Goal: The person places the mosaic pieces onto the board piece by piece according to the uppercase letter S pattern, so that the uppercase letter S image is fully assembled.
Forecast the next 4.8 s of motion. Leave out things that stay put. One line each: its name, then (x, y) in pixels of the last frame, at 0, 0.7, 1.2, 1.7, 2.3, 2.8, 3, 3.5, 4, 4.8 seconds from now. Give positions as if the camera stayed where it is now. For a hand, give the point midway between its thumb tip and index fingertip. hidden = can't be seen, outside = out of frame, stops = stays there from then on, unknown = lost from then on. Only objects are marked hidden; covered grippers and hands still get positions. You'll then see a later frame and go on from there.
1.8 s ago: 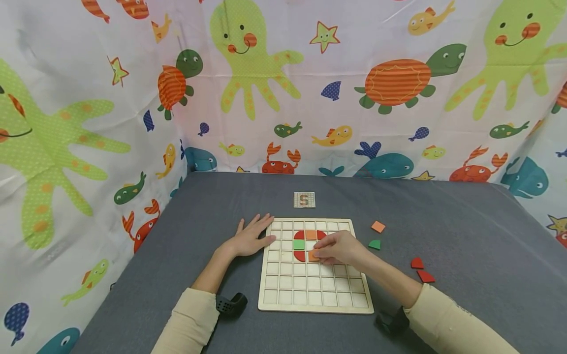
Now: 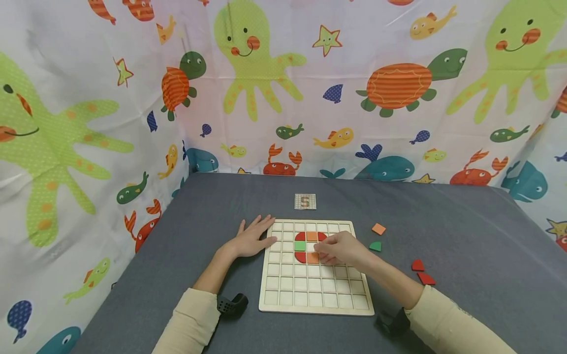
right hand: (317, 248) (344, 232) (363, 228) (372, 229) (377, 234) (375, 236) (374, 241) stops

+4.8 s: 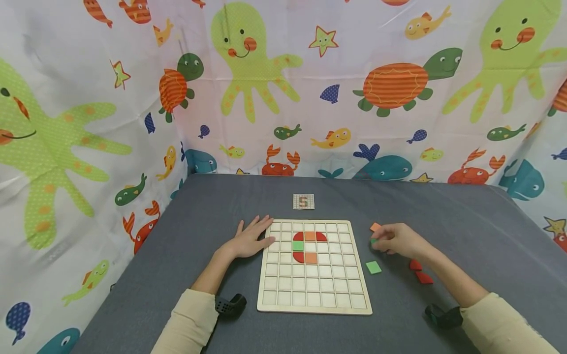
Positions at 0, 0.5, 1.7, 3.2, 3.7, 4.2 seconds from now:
dark green quarter-circle tile: (373, 243) (369, 243) (340, 249) (324, 256) stops
right hand: (373, 243) (368, 243) (341, 247) (324, 254) stops

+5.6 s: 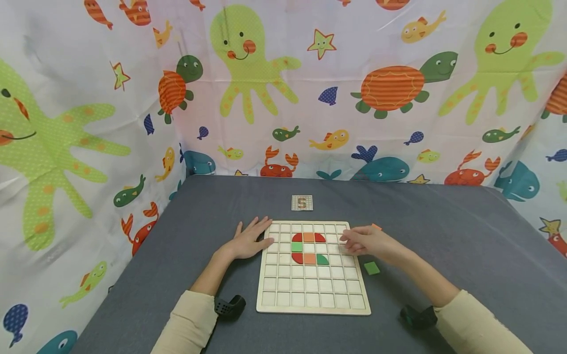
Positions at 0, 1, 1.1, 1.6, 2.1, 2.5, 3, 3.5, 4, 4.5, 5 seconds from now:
light green square tile: (371, 268) (371, 268) (371, 268) (371, 268) (372, 267) (373, 267) (375, 264) (373, 256) (367, 255) (360, 257) (350, 260)
right hand: (343, 236) (360, 244) (360, 245) (364, 257) (368, 263) (368, 265) (369, 263) (371, 253) (365, 251) (359, 254) (349, 259)

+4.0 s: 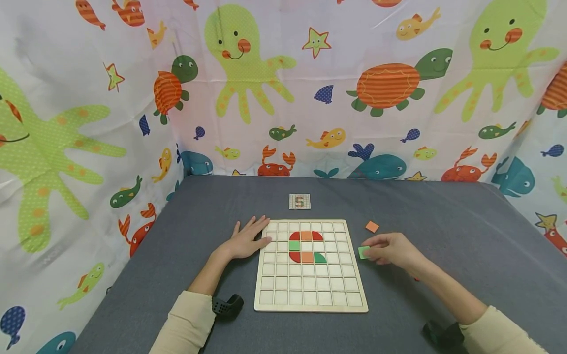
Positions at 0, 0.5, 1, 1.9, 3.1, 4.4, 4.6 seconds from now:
light green square tile: (364, 253) (357, 255) (347, 258) (329, 267) (321, 268) stops
right hand: (362, 249) (356, 252) (346, 257) (330, 264) (325, 266) stops

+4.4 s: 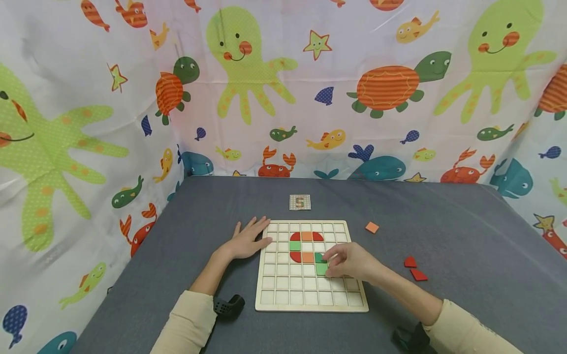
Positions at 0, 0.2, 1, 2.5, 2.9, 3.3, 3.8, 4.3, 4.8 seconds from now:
right hand: (325, 265) (325, 265) (353, 240) (399, 246) (408, 251) (412, 258) (416, 262) (414, 270) (412, 272)

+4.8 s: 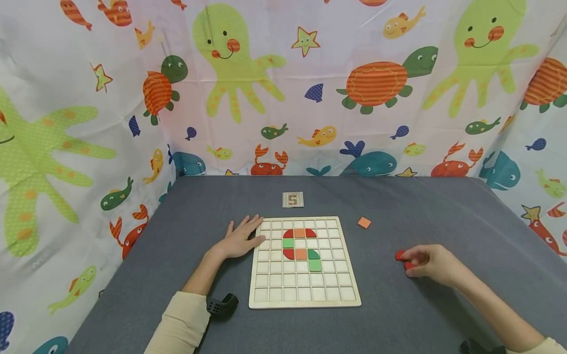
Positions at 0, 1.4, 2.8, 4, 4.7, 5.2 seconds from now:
red quarter-circle tile: (409, 266) (380, 261) (346, 264) (325, 275) (321, 278) (320, 279)
right hand: (403, 266) (378, 258) (347, 260) (328, 271) (322, 273) (322, 273)

